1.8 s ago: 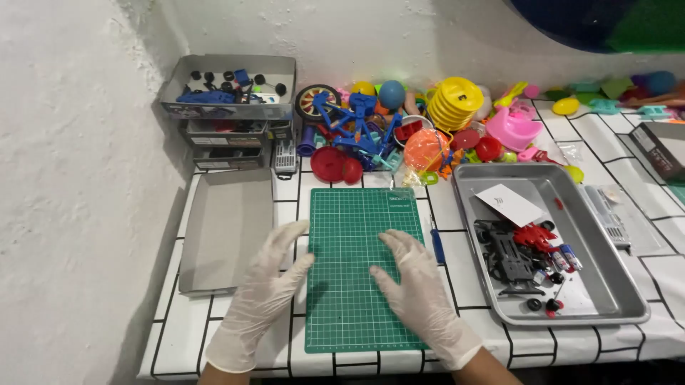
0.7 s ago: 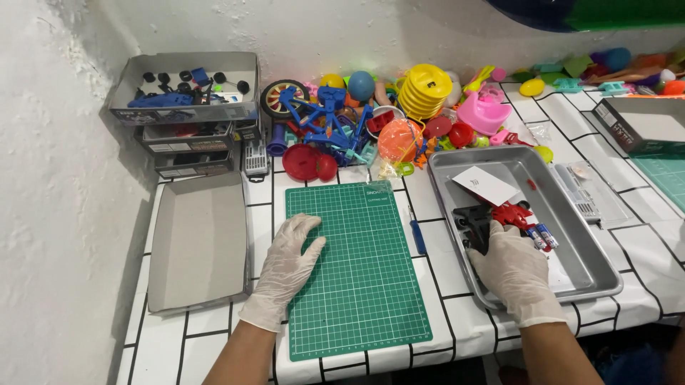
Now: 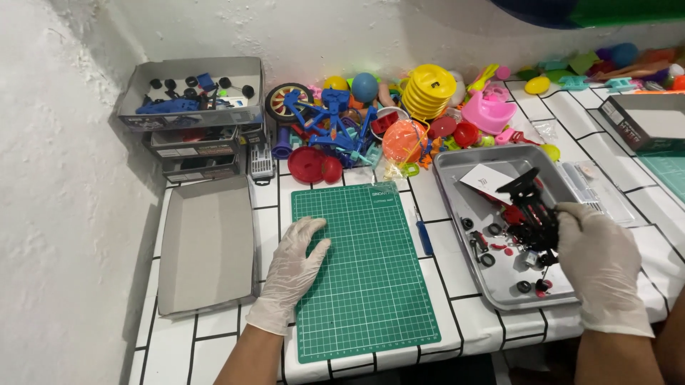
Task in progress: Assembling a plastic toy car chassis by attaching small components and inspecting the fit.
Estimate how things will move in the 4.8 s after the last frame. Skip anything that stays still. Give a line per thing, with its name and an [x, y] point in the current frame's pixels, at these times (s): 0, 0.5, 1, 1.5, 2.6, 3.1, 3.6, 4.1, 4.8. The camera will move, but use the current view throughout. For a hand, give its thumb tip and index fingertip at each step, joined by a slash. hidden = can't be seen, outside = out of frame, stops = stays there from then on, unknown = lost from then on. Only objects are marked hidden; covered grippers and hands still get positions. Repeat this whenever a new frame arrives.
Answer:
black toy car chassis: [535, 212] [373, 207] [351, 218] [360, 230] [359, 214] [361, 218] [358, 224] [356, 228] [375, 247]
left hand: [327, 242]/[325, 223] [351, 214]/[342, 180] [340, 216]/[347, 208] [351, 227]/[359, 216] [341, 224]/[345, 224] [346, 225]/[347, 226] [350, 224]/[350, 214] [348, 225]/[347, 215] [369, 247]/[373, 230]
right hand: [567, 215]/[556, 210] [396, 209]/[392, 208] [378, 216]/[369, 205] [382, 224]/[383, 200] [385, 227]/[382, 225] [387, 229]/[388, 238] [381, 230]/[385, 241] [375, 235]/[377, 241] [384, 227]/[382, 219]

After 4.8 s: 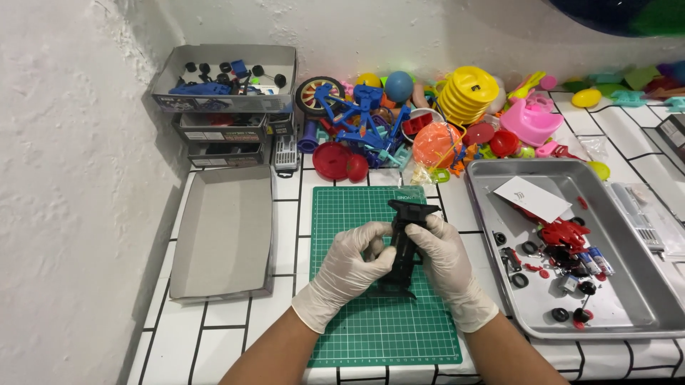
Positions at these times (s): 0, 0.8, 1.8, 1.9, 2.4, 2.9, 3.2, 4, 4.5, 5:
black toy car chassis: [402, 250] [397, 246] [398, 248] [400, 248] [400, 249] [400, 248] [398, 246] [376, 228] stops
left hand: [393, 250]/[400, 233] [386, 244]/[395, 229] [394, 240]/[396, 214] [396, 242]/[397, 213] [397, 240]/[399, 215] [396, 240]/[399, 215] [394, 237]/[395, 213] [367, 221]/[359, 198] stops
right hand: [410, 231]/[408, 222] [409, 226]/[406, 219] [404, 225]/[401, 215] [403, 224]/[401, 217] [401, 223]/[399, 215] [405, 225]/[404, 218] [402, 222]/[399, 215] [557, 211]/[568, 248] [562, 264]/[571, 249] [563, 259]/[559, 252]

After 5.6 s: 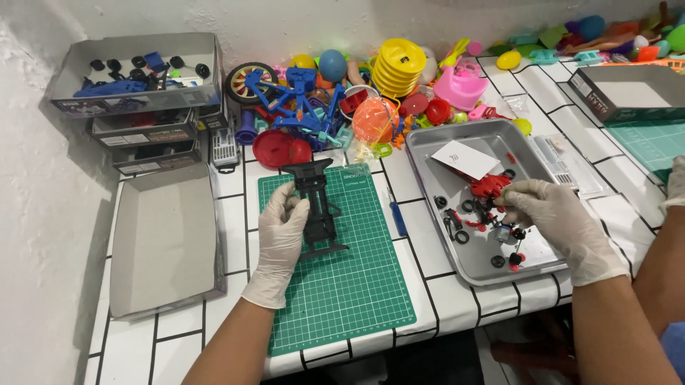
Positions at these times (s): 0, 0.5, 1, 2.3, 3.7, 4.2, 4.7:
small metal contact piece: hidden hidden [496, 195] [376, 175] [302, 186] hidden hidden
left hand: [306, 204]/[296, 181] [304, 204]/[295, 183] [306, 203]/[298, 181] [305, 199]/[301, 183] [314, 200]/[311, 185] [302, 192]/[305, 189] [298, 190]/[299, 190]
right hand: [508, 196]/[501, 195] [530, 199]/[514, 184] [512, 206]/[497, 193] [376, 180]/[375, 165] [310, 186]/[306, 184] [310, 192]/[302, 190] [310, 195]/[308, 182]

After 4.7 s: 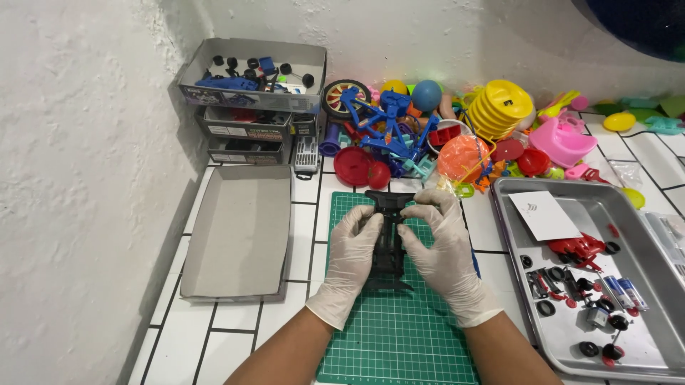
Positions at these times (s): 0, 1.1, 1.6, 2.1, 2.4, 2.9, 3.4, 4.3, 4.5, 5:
right hand: [400, 225]/[403, 212] [404, 223]/[403, 223] [428, 214]/[422, 207] [422, 210]/[419, 198] [426, 209]/[429, 197] [422, 207]/[414, 195] [390, 226]/[389, 220] [390, 226]/[392, 223] [410, 214]/[403, 207] [408, 217]/[405, 210]

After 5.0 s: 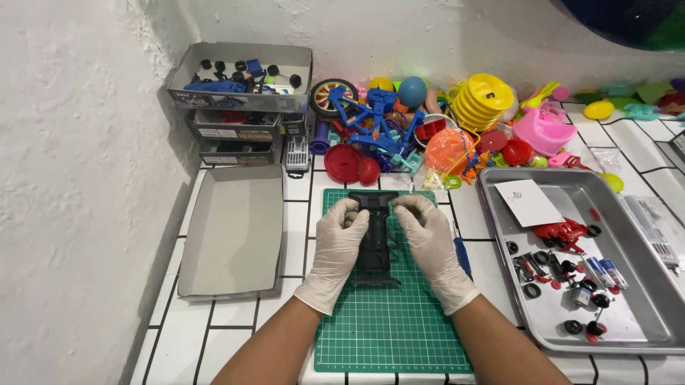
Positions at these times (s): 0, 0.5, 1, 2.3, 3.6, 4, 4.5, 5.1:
slim black plastic clip: [555, 266] [555, 266] [555, 266] [555, 266] [555, 266] [555, 266] [563, 262] [387, 205]
right hand: [396, 209]/[393, 202] [385, 217]/[388, 205] [378, 223]/[383, 209] [375, 223]/[381, 207] [471, 201]/[474, 192] [588, 284]/[565, 271] [575, 265]/[563, 266] [395, 209]/[389, 204]

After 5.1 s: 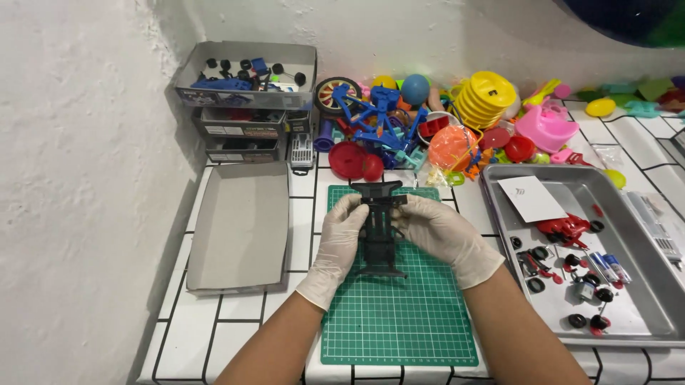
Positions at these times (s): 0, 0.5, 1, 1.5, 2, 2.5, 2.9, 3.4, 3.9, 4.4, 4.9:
slim black plastic clip: [390, 201] [387, 203] [393, 206] [390, 221] [387, 225] [395, 215] [395, 204] [411, 199] [400, 208] [393, 209] [391, 211]
left hand: [369, 207]/[370, 203] [370, 210]/[372, 206] [370, 212]/[373, 209] [354, 205]/[358, 202] [355, 205]/[358, 203] [357, 204]/[358, 202] [354, 204]/[356, 203] [365, 208]/[367, 208] [379, 212]/[380, 209] [383, 214]/[382, 212] [384, 217]/[383, 215]
right hand: [398, 204]/[392, 199] [404, 197]/[396, 194] [405, 206]/[406, 198] [404, 226]/[398, 217] [400, 228]/[393, 219] [400, 225]/[396, 214] [400, 216]/[403, 205] [407, 209]/[411, 192] [395, 218]/[399, 200] stops

